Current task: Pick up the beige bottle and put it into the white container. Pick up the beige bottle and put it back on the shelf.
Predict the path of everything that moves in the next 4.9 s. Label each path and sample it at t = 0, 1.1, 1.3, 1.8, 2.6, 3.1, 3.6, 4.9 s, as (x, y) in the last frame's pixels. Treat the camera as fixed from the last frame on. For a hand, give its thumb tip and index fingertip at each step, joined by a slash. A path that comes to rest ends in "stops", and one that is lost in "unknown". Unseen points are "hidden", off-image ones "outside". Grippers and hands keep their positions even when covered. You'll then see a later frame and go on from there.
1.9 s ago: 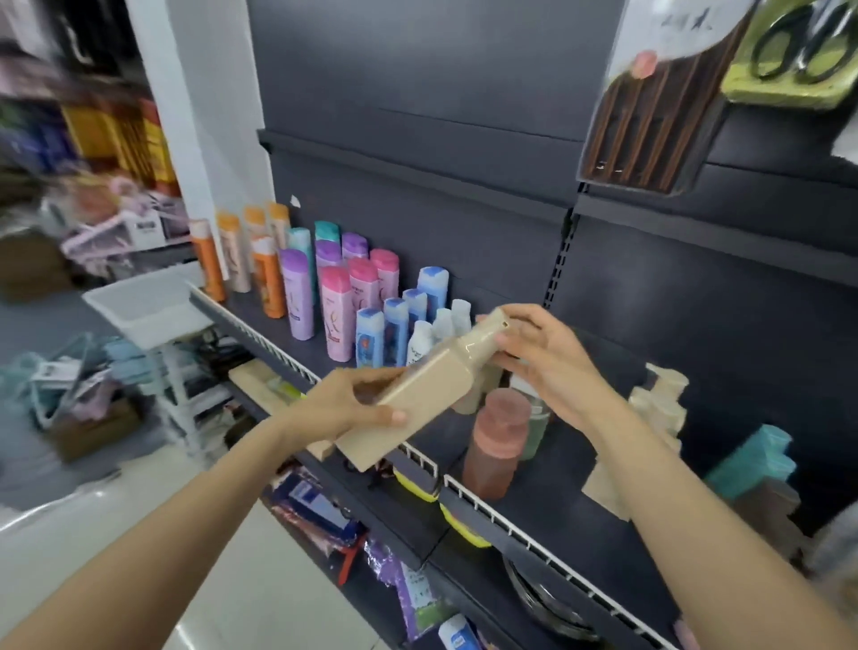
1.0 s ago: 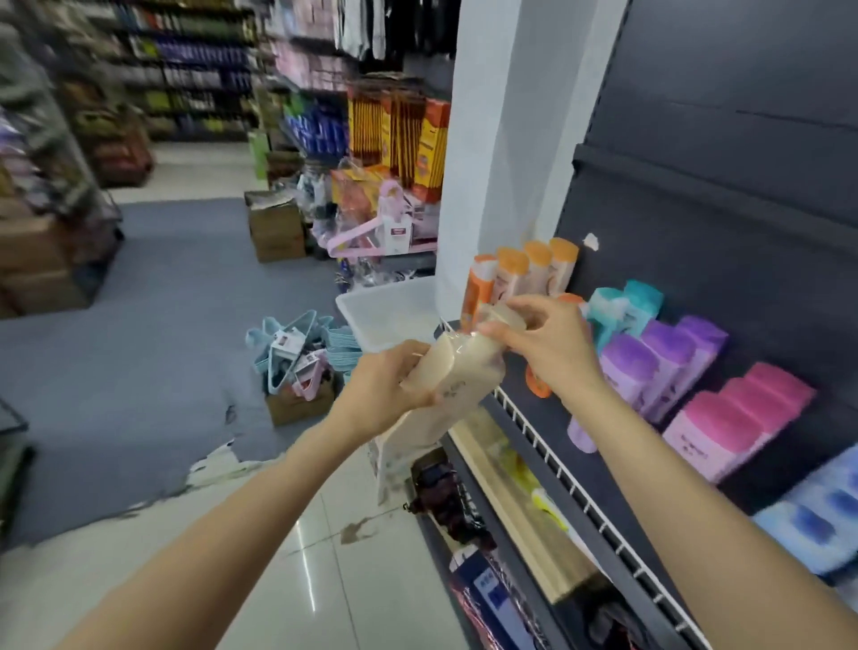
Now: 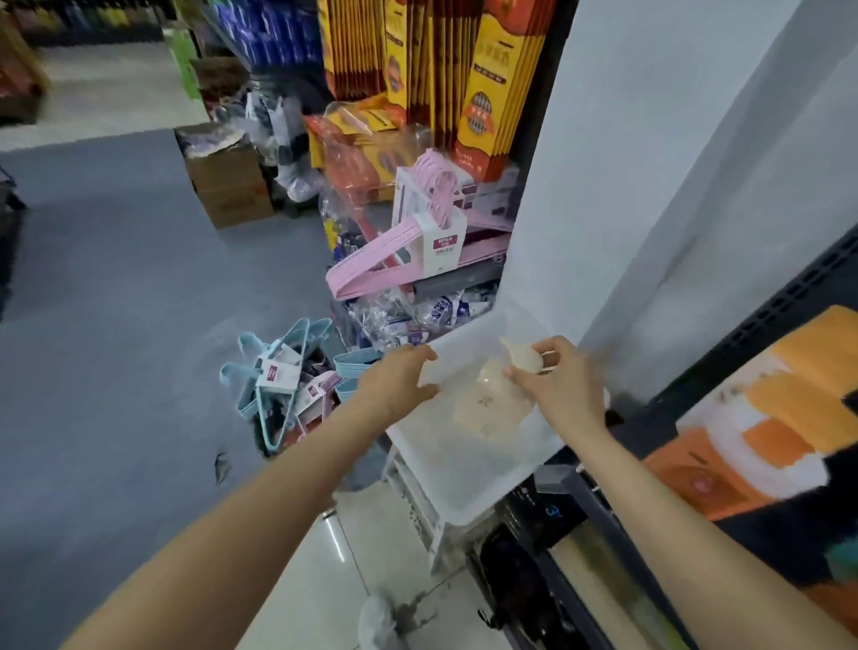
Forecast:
left hand: (437, 383)/(433, 351) (431, 373)/(427, 356) (447, 372)/(447, 364) (525, 520)/(525, 508) unknown
right hand: (504, 367)/(528, 354) (522, 373)/(535, 368) (525, 383)/(529, 377) (594, 573)/(597, 570) unknown

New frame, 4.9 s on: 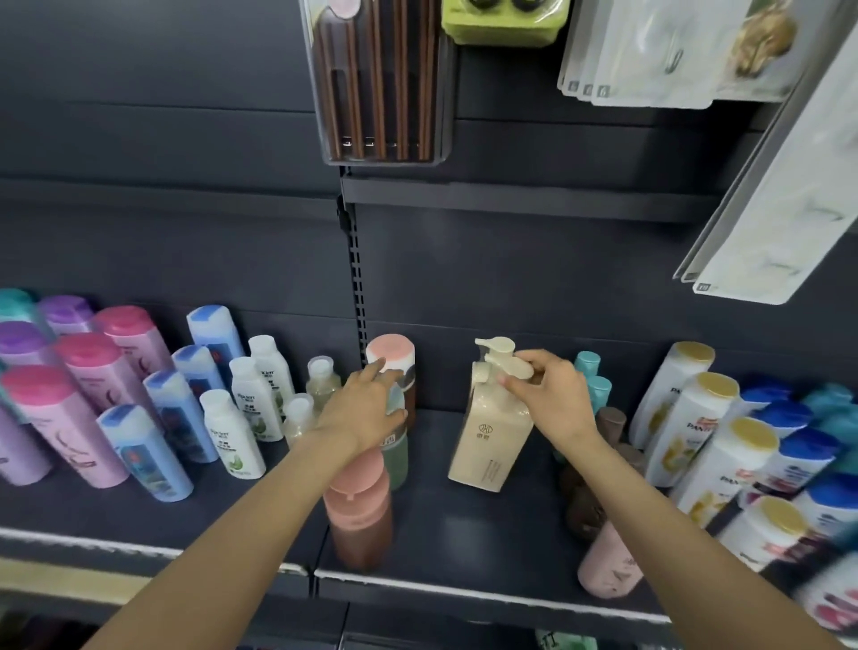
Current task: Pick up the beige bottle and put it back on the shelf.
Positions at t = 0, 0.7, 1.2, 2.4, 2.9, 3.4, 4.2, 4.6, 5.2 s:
beige pump bottle: (492, 432) (492, 362) (477, 329) (477, 313) (490, 326) (491, 339) (501, 424) (492, 444) (492, 448)
left hand: (403, 406)/(402, 368) (442, 355)/(456, 387) (411, 333)/(410, 344) (423, 336)/(399, 286) (438, 363)/(414, 322) (428, 356)/(431, 365) (402, 401)/(407, 372) stops
right hand: (496, 374)/(510, 359) (574, 273)/(569, 268) (581, 297)/(573, 269) (591, 312)/(585, 288) (600, 271)/(587, 286) (574, 298)/(574, 273) (494, 373)/(516, 363) (482, 398)/(504, 387) (501, 347)/(511, 330)

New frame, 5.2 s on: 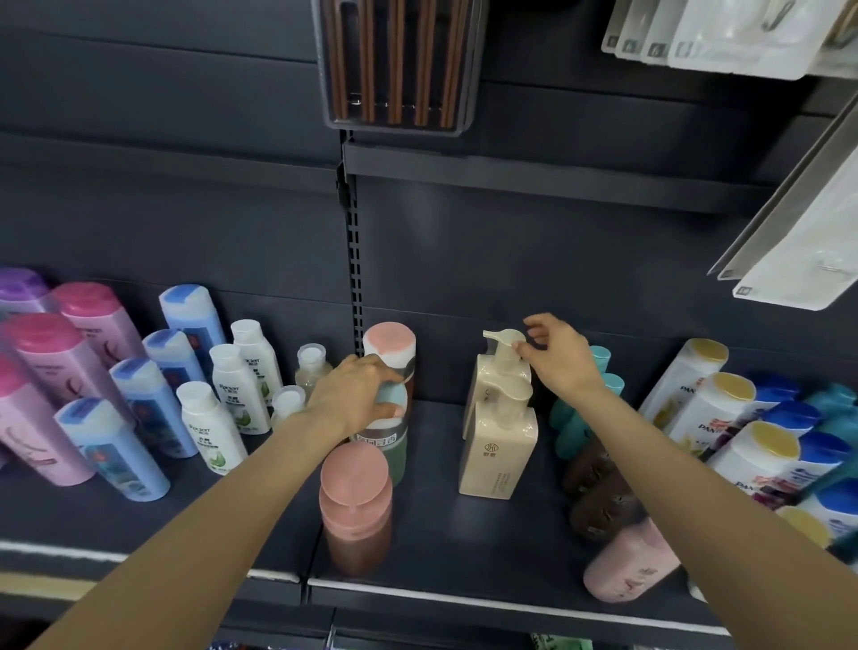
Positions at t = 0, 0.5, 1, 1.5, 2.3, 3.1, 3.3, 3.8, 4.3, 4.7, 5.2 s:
beige pump bottle: (491, 379) (487, 379) (515, 314) (562, 283) (503, 319) (484, 295) (480, 307) (492, 350) (492, 313) (512, 307) (495, 363)
left hand: (404, 403)/(406, 367) (404, 402)/(406, 366) (405, 403)/(403, 366) (477, 338)/(477, 275) (418, 358)/(431, 283) (416, 345)/(423, 233) (432, 373)/(426, 249) (455, 403)/(471, 332) (467, 335)/(470, 268) (419, 316)/(431, 277) (392, 402)/(394, 376)
right hand: (514, 342)/(524, 323) (497, 355)/(502, 343) (523, 266)/(532, 244) (618, 187)/(618, 156) (611, 275)/(603, 280) (622, 289)/(597, 243) (617, 271)/(588, 225) (551, 243)/(558, 210) (534, 242)/(541, 199) (521, 260)/(532, 239) (498, 327)/(510, 312)

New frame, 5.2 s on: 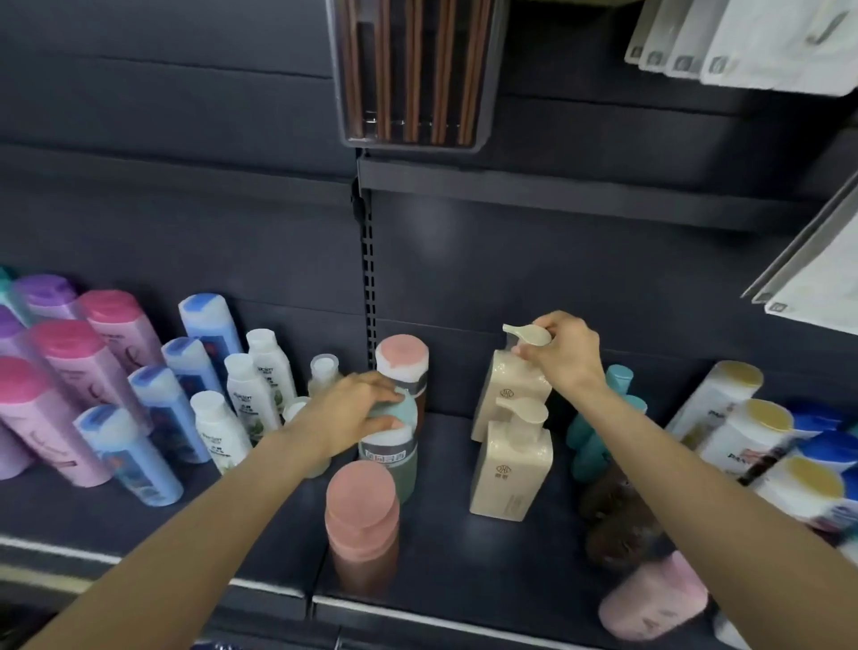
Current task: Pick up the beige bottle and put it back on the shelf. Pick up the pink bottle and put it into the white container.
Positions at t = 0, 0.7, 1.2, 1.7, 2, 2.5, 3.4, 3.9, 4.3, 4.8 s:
beige pump bottle: (508, 386) (498, 403) stops
pink pump bottle: (362, 527) (362, 527) (362, 527) (367, 531) (378, 528) (428, 458) (423, 376) (340, 402) (141, 459) outside
left hand: (401, 420)/(404, 393) (401, 420)/(406, 389) (399, 437)/(390, 410) (393, 531)/(377, 475) (394, 512)/(389, 451) (439, 420)/(429, 371) (402, 346)/(351, 285) (292, 395)/(268, 355) outside outside
right hand: (512, 346)/(526, 331) (498, 369)/(516, 361) (517, 376)/(520, 355) (530, 422)/(512, 392) (529, 419)/(510, 391) (441, 539)/(445, 437) (408, 454)/(439, 377) (313, 500)/(341, 414) (42, 581)/(93, 487) outside

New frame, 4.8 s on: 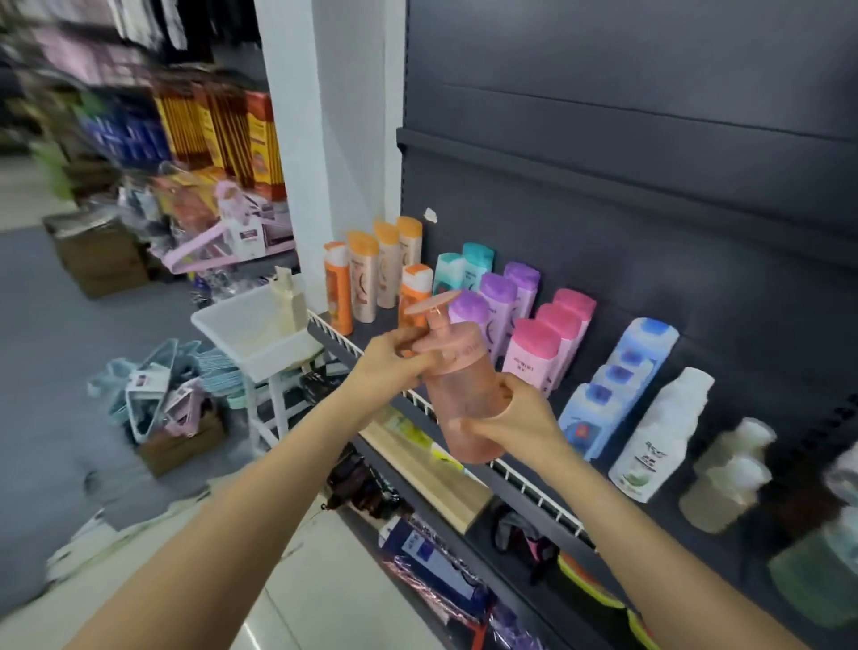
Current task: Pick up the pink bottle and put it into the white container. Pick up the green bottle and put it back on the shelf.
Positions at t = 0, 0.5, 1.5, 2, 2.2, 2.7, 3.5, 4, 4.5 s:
pink pump bottle: (464, 385) (332, 320) (244, 308) (263, 330) (267, 334) (266, 337) (262, 335) (262, 335) hidden
left hand: (446, 353)/(437, 330) (313, 292)/(302, 288) (219, 262)/(214, 274) (246, 305)/(236, 295) (249, 313)/(239, 297) (240, 323)/(233, 310) (259, 318)/(266, 321) (401, 392)/(410, 390) (656, 513)/(663, 515)
right hand: (454, 423)/(473, 384) (313, 328)/(333, 295) (220, 297)/(232, 287) (243, 322)/(251, 313) (248, 327)/(258, 323) (260, 324)/(264, 320) (286, 335)/(293, 348) (440, 463)/(440, 469) outside

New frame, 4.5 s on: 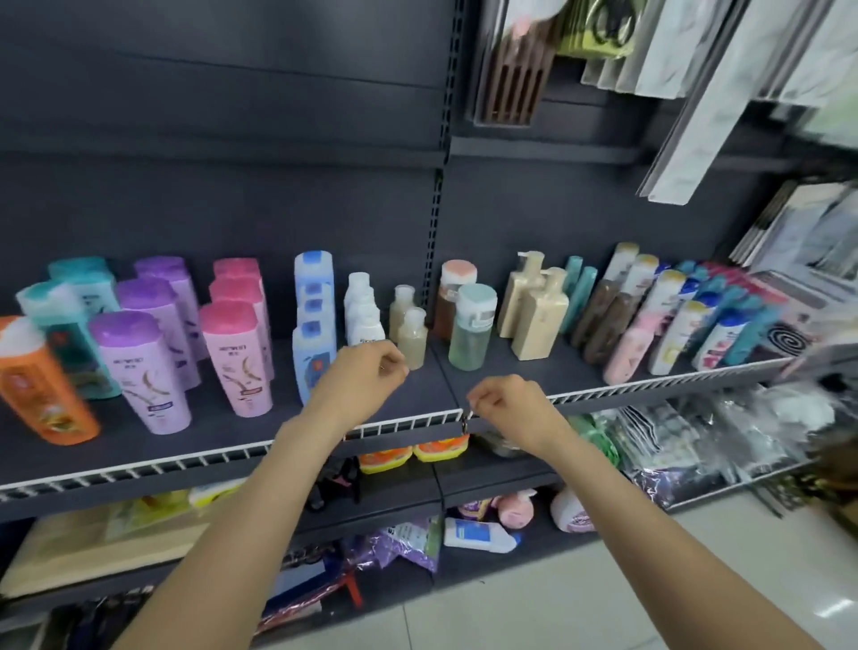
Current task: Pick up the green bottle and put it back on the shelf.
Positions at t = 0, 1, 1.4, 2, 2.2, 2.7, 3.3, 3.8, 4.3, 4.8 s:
translucent green bottle: (472, 327) (472, 327) (472, 327) (474, 289) (477, 266) (478, 227) (473, 234) (479, 218) (472, 226) (476, 226)
left hand: (402, 367)/(406, 365) (423, 306)/(421, 292) (423, 312)/(422, 306) (468, 303)/(447, 273) (481, 296)/(461, 262) (452, 254)/(448, 204) (471, 238)/(454, 224) (459, 214)/(447, 207) (437, 202)/(441, 235) (442, 214)/(440, 225)
right hand: (483, 402)/(467, 407) (470, 295)/(478, 272) (467, 306)/(473, 285) (487, 251)/(485, 239) (502, 222)/(499, 214) (526, 226)/(511, 195) (518, 205)/(502, 202) (520, 187)/(506, 202) (521, 195)/(507, 207) (520, 195)/(507, 204)

